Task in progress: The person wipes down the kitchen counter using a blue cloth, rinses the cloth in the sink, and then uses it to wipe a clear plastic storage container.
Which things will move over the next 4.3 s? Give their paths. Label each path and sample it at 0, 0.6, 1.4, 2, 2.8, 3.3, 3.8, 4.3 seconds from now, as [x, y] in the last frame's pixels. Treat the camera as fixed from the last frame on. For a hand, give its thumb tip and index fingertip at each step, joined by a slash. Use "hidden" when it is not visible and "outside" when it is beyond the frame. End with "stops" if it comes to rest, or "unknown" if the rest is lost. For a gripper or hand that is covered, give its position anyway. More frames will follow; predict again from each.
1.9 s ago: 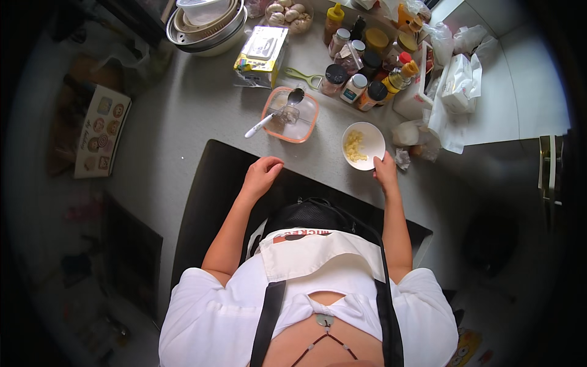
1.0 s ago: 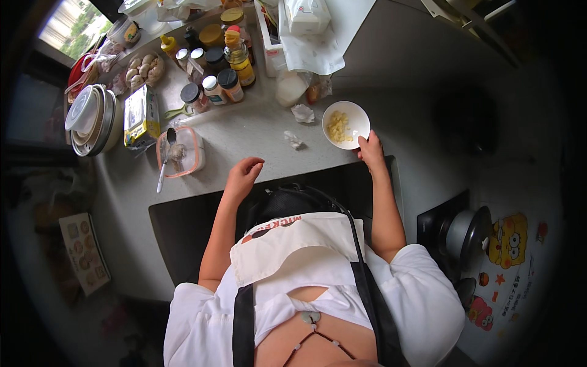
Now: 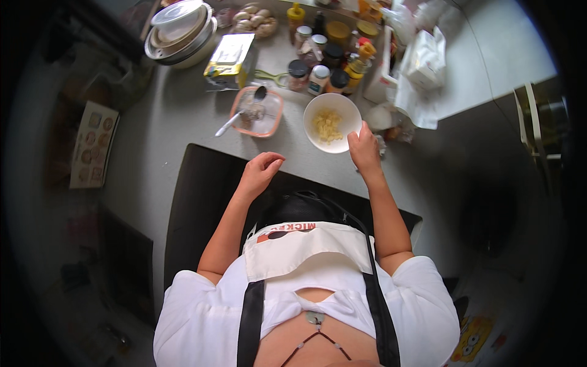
white bowl of chopped garlic: [332, 123] [226, 125] [176, 112] [175, 96] stops
crumpled white tissue: [381, 144] [381, 144] [381, 144] [381, 144] [381, 144] [375, 144] [359, 158] hidden
left hand: [280, 162]/[281, 160] [210, 144]/[220, 141] [177, 133]/[183, 126] [176, 112]/[179, 109] [189, 121]/[193, 118] [212, 121]/[213, 114] [278, 159]/[281, 154] [286, 158]/[288, 154]
right hand: [354, 130]/[356, 123] [266, 126]/[263, 122] [202, 112]/[208, 103] [230, 103]/[233, 99] [280, 126]/[281, 125] [373, 150]/[378, 141] [353, 169]/[353, 159] [423, 186]/[423, 183]

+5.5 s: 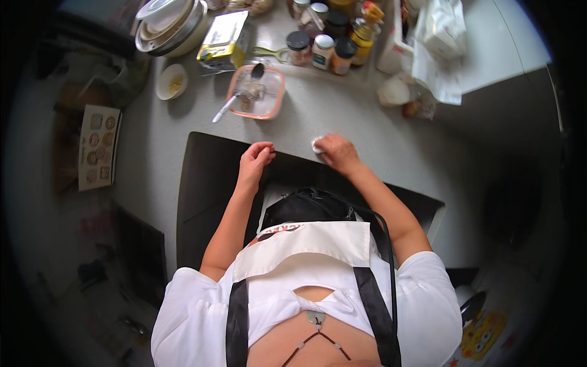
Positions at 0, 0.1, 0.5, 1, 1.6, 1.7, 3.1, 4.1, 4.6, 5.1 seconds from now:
crumpled white tissue: [317, 144] [290, 144] [306, 117] [305, 119] [306, 119] [306, 119] [306, 119] [306, 119] [306, 119] hidden
crumpled white tissue: [317, 146] [290, 146] [306, 118] [306, 121] [306, 122] [306, 122] [306, 122] hidden hidden hidden
left hand: [268, 148]/[272, 144] [251, 152]/[255, 149] [221, 146]/[225, 143] [210, 119]/[215, 118] [226, 75]/[228, 78] [227, 75]/[228, 78] [208, 92]/[213, 92] [179, 228]/[182, 223] [175, 296]/[175, 294] [179, 305]/[179, 303]
right hand: [321, 152]/[319, 147] [296, 151]/[295, 147] [316, 125]/[314, 119] [308, 124]/[312, 117] [322, 117]/[320, 117] [323, 118]/[321, 118] [318, 100]/[315, 100] [183, 135]/[182, 136] [163, 240]/[165, 239] [167, 256]/[168, 254]

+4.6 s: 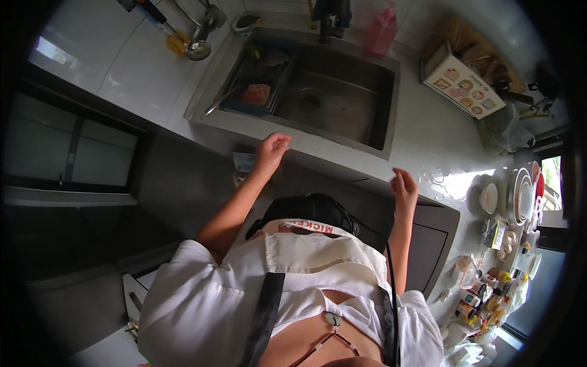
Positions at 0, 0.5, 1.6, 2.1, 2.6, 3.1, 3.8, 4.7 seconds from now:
metal sink strainer basket: [310, 101] [310, 101] [291, 96] [227, 157] [239, 176] [246, 182] [247, 183] [245, 177]
left hand: [287, 141]/[290, 140] [255, 132]/[257, 131] [206, 154]/[209, 152] [191, 178]/[194, 177] [197, 182]/[200, 183] [206, 184]/[210, 185] [210, 187]/[213, 188] [231, 171]/[234, 171]
right hand: [399, 173]/[394, 170] [325, 123]/[323, 121] [291, 110]/[291, 105] [230, 166]/[234, 161] [244, 185]/[242, 186] [249, 191]/[247, 191] [246, 190]/[246, 191] [250, 180]/[249, 182]

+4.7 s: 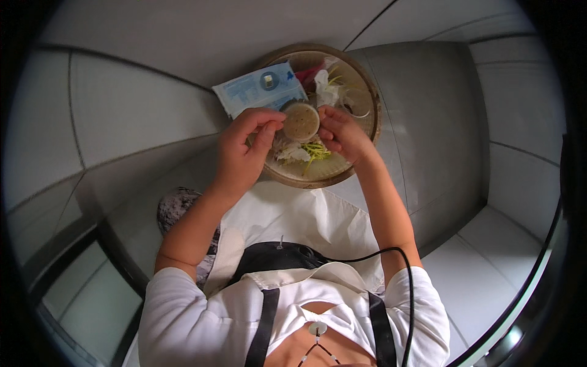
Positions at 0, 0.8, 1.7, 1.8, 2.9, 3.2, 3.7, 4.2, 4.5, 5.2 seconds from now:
metal sink strainer basket: [300, 121] [288, 154] [293, 124] [309, 115] [312, 71] [311, 68] [311, 76] [296, 87] [281, 77] [293, 102]
blue and white plastic packet: [260, 91] [260, 91] [260, 91] [260, 91] [260, 91] [267, 99] [254, 70] [260, 70] [260, 65] [263, 76]
left hand: [274, 124]/[281, 116] [247, 114]/[254, 108] [250, 109]/[256, 104] [249, 107]/[255, 101] [256, 115]/[253, 97] [249, 109]/[231, 80] [242, 91]/[242, 68] [249, 90]/[244, 69] [240, 81]/[247, 66] [227, 82]/[245, 68]
right hand: [317, 118]/[316, 123] [308, 139]/[306, 143] [315, 124]/[310, 125] [325, 120]/[319, 122] [332, 67]/[330, 74] [331, 71]/[330, 76] [326, 76]/[323, 78] [310, 71]/[308, 80] [302, 70]/[300, 80] [317, 101]/[313, 105]

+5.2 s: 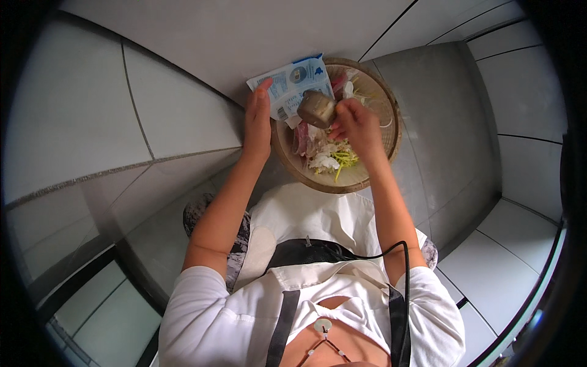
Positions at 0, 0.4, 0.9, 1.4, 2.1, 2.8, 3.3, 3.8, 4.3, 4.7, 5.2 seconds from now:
metal sink strainer basket: [316, 109] [325, 94] [327, 99] [302, 146] [335, 124] [357, 103] [370, 110] [406, 60] hidden hidden hidden
blue and white plastic packet: [291, 86] [289, 87] [288, 87] [291, 87] [295, 85] [322, 57] [336, 57] stops
left hand: [260, 91]/[272, 81] [275, 105]/[273, 88] [270, 104]/[268, 86] [266, 101]/[263, 82] [263, 100]/[257, 83] [284, 134]/[266, 113] [306, 162]/[307, 153] [300, 141]/[314, 143] unknown
right hand: [338, 107]/[334, 112] [331, 120]/[336, 114] [344, 103]/[339, 108] [320, 136]/[318, 143] [346, 122]/[342, 130] [364, 113]/[361, 119] [376, 126]/[374, 132] [416, 93]/[414, 103] unknown

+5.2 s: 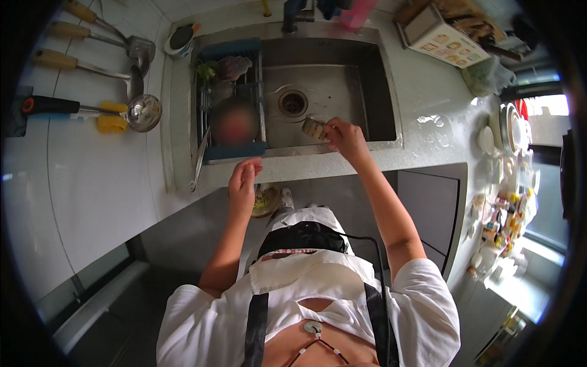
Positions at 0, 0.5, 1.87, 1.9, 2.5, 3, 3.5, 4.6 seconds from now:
metal sink strainer basket: [316, 128] [291, 102] stops
blue cloth: [312, 7] [312, 7] [312, 7] [312, 7] [312, 7] outside [526, 82] [472, 147]
left hand: [250, 164]/[259, 160] [257, 163]/[259, 159] [318, 145]/[320, 142] [319, 142]/[321, 137] [271, 178]/[266, 170] [284, 166]/[282, 157] [282, 168]/[285, 159] [397, 143]/[397, 140]
right hand: [327, 127]/[328, 130] [300, 112]/[300, 106] [434, 168]/[435, 163] [433, 163]/[434, 156] [336, 29]/[329, 11] [413, 27]/[407, 18] unknown

